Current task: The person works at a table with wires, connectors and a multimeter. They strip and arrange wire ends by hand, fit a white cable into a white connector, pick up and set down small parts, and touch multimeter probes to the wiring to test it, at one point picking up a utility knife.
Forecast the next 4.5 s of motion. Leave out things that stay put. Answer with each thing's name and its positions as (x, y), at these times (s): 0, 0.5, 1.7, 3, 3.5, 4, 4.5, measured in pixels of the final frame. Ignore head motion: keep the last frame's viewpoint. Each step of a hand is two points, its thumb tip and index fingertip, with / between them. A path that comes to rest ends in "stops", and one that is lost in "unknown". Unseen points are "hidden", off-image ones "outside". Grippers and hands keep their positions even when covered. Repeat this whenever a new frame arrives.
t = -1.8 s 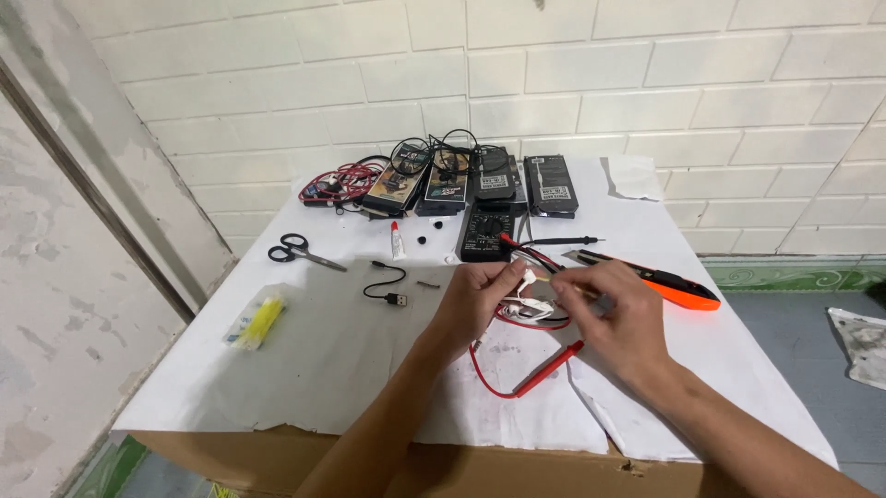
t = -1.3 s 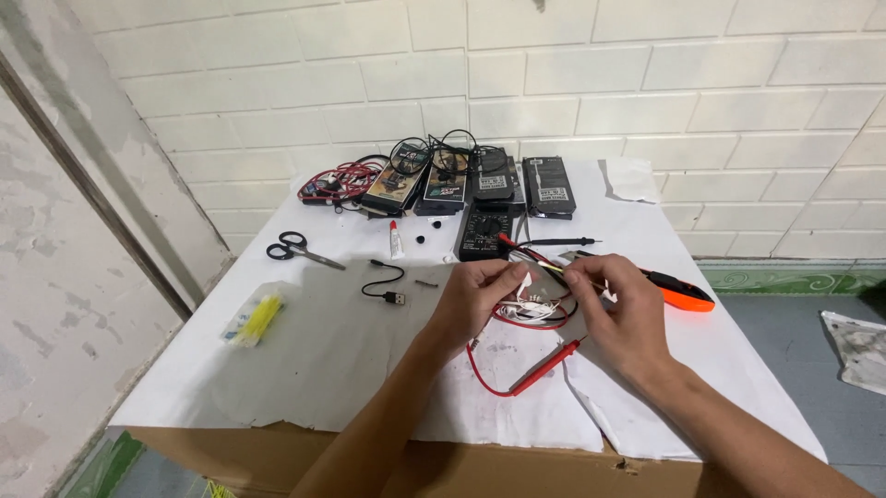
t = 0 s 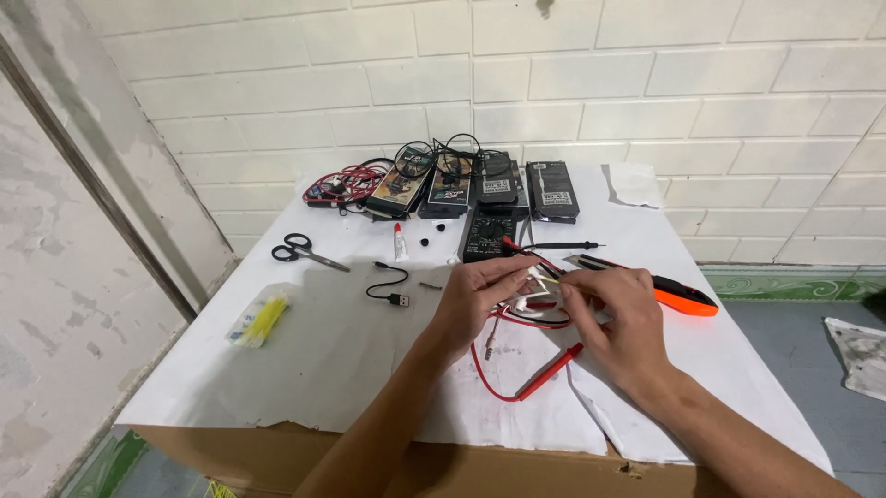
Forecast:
white wired earphones: (532, 293) (533, 298) (530, 298) (538, 308) stops
yellow cotton swab: (555, 279) (561, 273) (548, 289) (570, 293) stops
left hand: (525, 274)/(533, 257) (525, 276)/(532, 260) (526, 271)/(530, 284) (535, 284)/(537, 296) (538, 287)/(537, 301) (529, 287)/(537, 289) (536, 288)/(542, 284)
right hand: (562, 288)/(556, 279) (570, 279)/(566, 270) (559, 296)/(556, 288) (572, 296)/(566, 289) (562, 307)/(562, 301) (569, 313)/(563, 299) (562, 303)/(559, 294)

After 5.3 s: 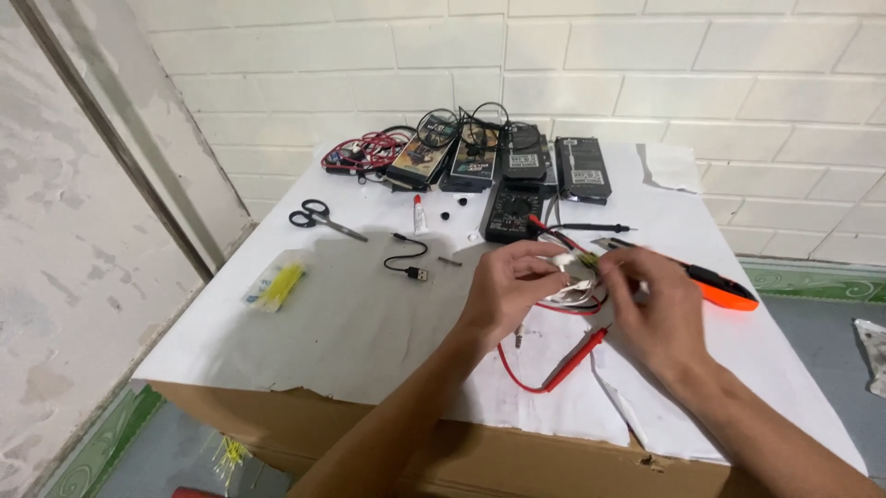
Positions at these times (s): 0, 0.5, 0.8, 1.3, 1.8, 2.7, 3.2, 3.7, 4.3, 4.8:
white wired earphones: (570, 284) (564, 286) (561, 284) (569, 295) (572, 295) (578, 300) (574, 292) stops
yellow cotton swab: (595, 260) (602, 263) (597, 275) (598, 270) (609, 264) (623, 272) (609, 260) (620, 244) (607, 254) (605, 261)
left hand: (572, 285)/(566, 254) (570, 281)/(564, 261) (563, 280)/(568, 253) (569, 286)/(539, 226) (566, 285)/(529, 222) (567, 290)/(539, 222) (568, 287)/(540, 240) (567, 284)/(532, 217) (567, 285)/(533, 219) (566, 288)/(532, 224)
right hand: (598, 269)/(599, 264) (602, 270)/(601, 264) (597, 285)/(598, 273) (608, 276)/(609, 270) (606, 271)/(607, 270) (614, 277)/(616, 281) (610, 270)/(611, 263) (617, 260)/(612, 259) (613, 266)/(607, 263) (609, 269)/(606, 263)

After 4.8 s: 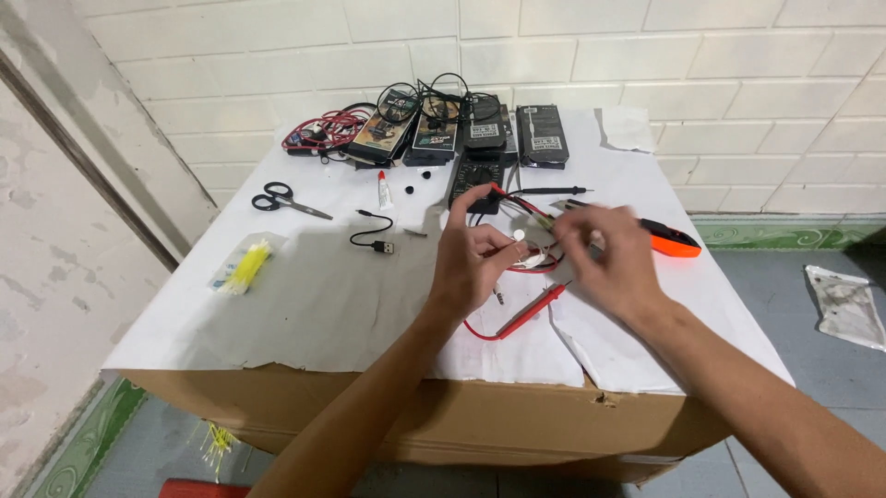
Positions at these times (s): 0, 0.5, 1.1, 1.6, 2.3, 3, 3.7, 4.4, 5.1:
white wired earphones: (527, 255) (525, 248) (525, 241) (521, 257) (520, 256) (526, 259) (598, 180) (621, 255) (709, 265)
yellow cotton swab: (555, 223) (555, 230) (581, 204) (575, 207) (573, 247) hidden hidden hidden (744, 259)
white silicone ear tip: hidden hidden hidden (399, 193) hidden hidden hidden (589, 275) (653, 270)
left hand: (521, 252)/(486, 191) (518, 240)/(484, 189) (518, 229)/(490, 196) (396, 197)/(399, 178) (468, 295)/(499, 277) (473, 300)/(503, 282) (482, 269)/(483, 268) (587, 281)/(584, 247) (664, 285)/(656, 249)
right hand: (560, 230)/(556, 225) (556, 232)/(552, 228) (583, 214)/(576, 210) (582, 211)/(577, 204) (554, 275)/(559, 270) (552, 284)/(557, 276) (627, 159)/(608, 176) (642, 263)/(634, 264) (734, 316)/(728, 298)

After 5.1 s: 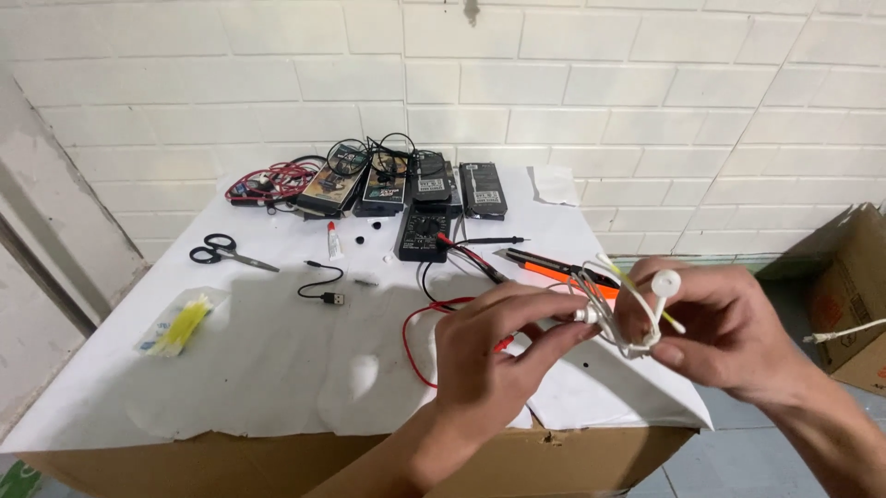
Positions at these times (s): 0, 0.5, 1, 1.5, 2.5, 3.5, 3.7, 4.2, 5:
white wired earphones: (623, 311) (606, 305) (581, 325) (634, 352) (633, 348) (649, 339) (653, 345) (655, 355) (659, 337)
yellow cotton swab: (651, 304) (638, 301) (572, 270) (654, 297) (638, 300) (635, 285) (634, 294) (610, 324) (684, 378)
white silicone ear tip: (579, 317) (570, 316) (583, 331) (602, 351) (593, 336) (601, 325) (617, 332) (624, 341) hidden
left hand: (589, 330)/(579, 299) (573, 321)/(561, 309) (569, 335)/(568, 332) (594, 366)/(597, 359) (586, 350)/(583, 329) (593, 344)/(588, 322) (610, 351)/(603, 332) (635, 362)/(623, 349) (620, 350)/(614, 319)
right hand: (649, 354)/(642, 339) (649, 362)/(638, 339) (592, 330)/(567, 322) (638, 372)/(628, 343) (632, 362)/(623, 337) (637, 355)/(614, 323) (647, 352)/(619, 335) (654, 351)/(617, 396) (654, 327)/(615, 371)

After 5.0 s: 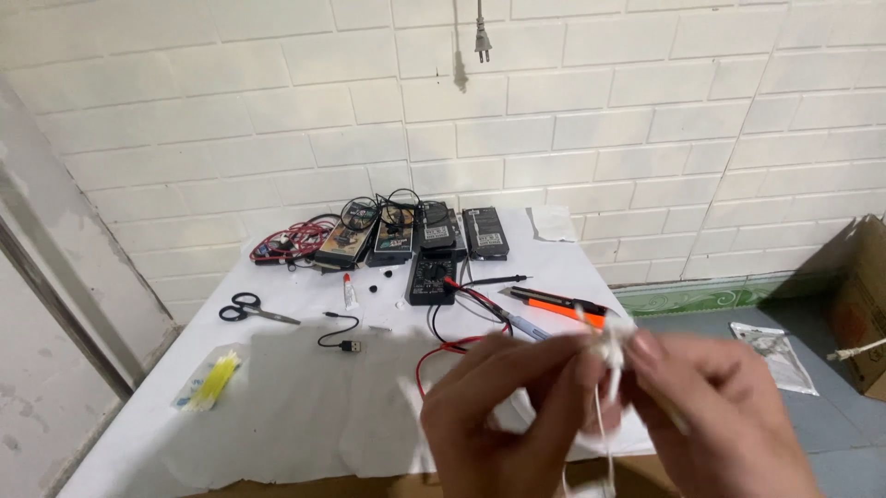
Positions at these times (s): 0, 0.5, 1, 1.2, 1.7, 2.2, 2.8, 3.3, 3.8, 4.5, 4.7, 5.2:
white wired earphones: (612, 360) (512, 339) (489, 375) (505, 375) (509, 354) stops
yellow cotton swab: (662, 397) (548, 271) (519, 331) (517, 312) (518, 290) (518, 296) (519, 305) (528, 289) (523, 297) (509, 306) stops
white silicone ear tip: (399, 303) (399, 303) (399, 303) (399, 303) (417, 297) (434, 291) (471, 291) (480, 296) (479, 304) (476, 311) stops
left hand: (593, 374)/(586, 347) (509, 311)/(514, 283) (482, 332)/(482, 314) (463, 333)/(467, 329) (400, 295)/(399, 287) (434, 299)/(430, 288) (469, 299)/(476, 288) (479, 303)/(481, 296) (476, 303)/(485, 296) (468, 303)/(479, 308) stops
right hand: (630, 352)/(601, 395) (526, 310)/(520, 291) (505, 343)/(497, 331) (510, 334)/(498, 319) (522, 303)/(516, 288) (560, 268)/(549, 253) (511, 311)/(509, 299) (521, 300)/(523, 284) (526, 304)/(525, 288) (511, 312)/(508, 299) (509, 313)/(505, 302) (509, 310)/(500, 301)

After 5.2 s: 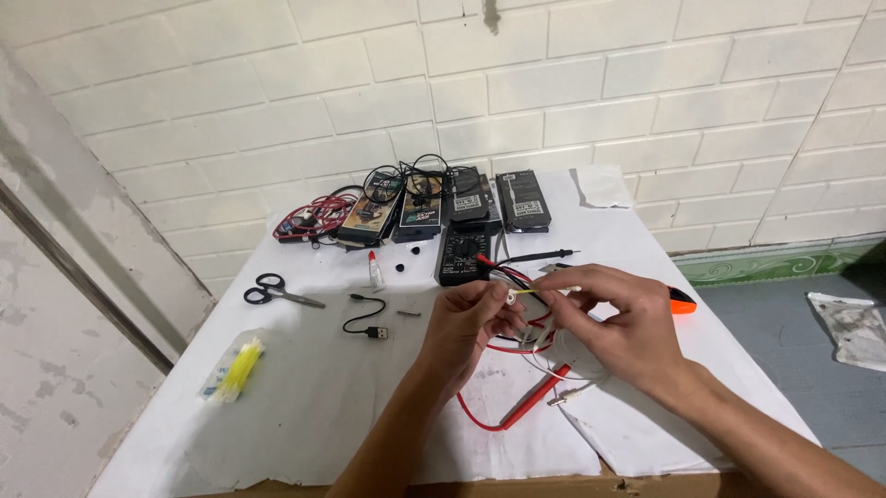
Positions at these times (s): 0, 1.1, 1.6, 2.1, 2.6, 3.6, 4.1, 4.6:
yellow cotton swab: (543, 290) (536, 308) (537, 317) (550, 304) (548, 307) (548, 312) (550, 310) (548, 299)
right hand: (550, 295)/(539, 285) (535, 311)/(534, 307) (536, 319)/(523, 310) (544, 307)/(535, 300) (543, 309)/(533, 302) (543, 312)/(538, 305) (544, 307)/(540, 305) (548, 302)/(547, 301)

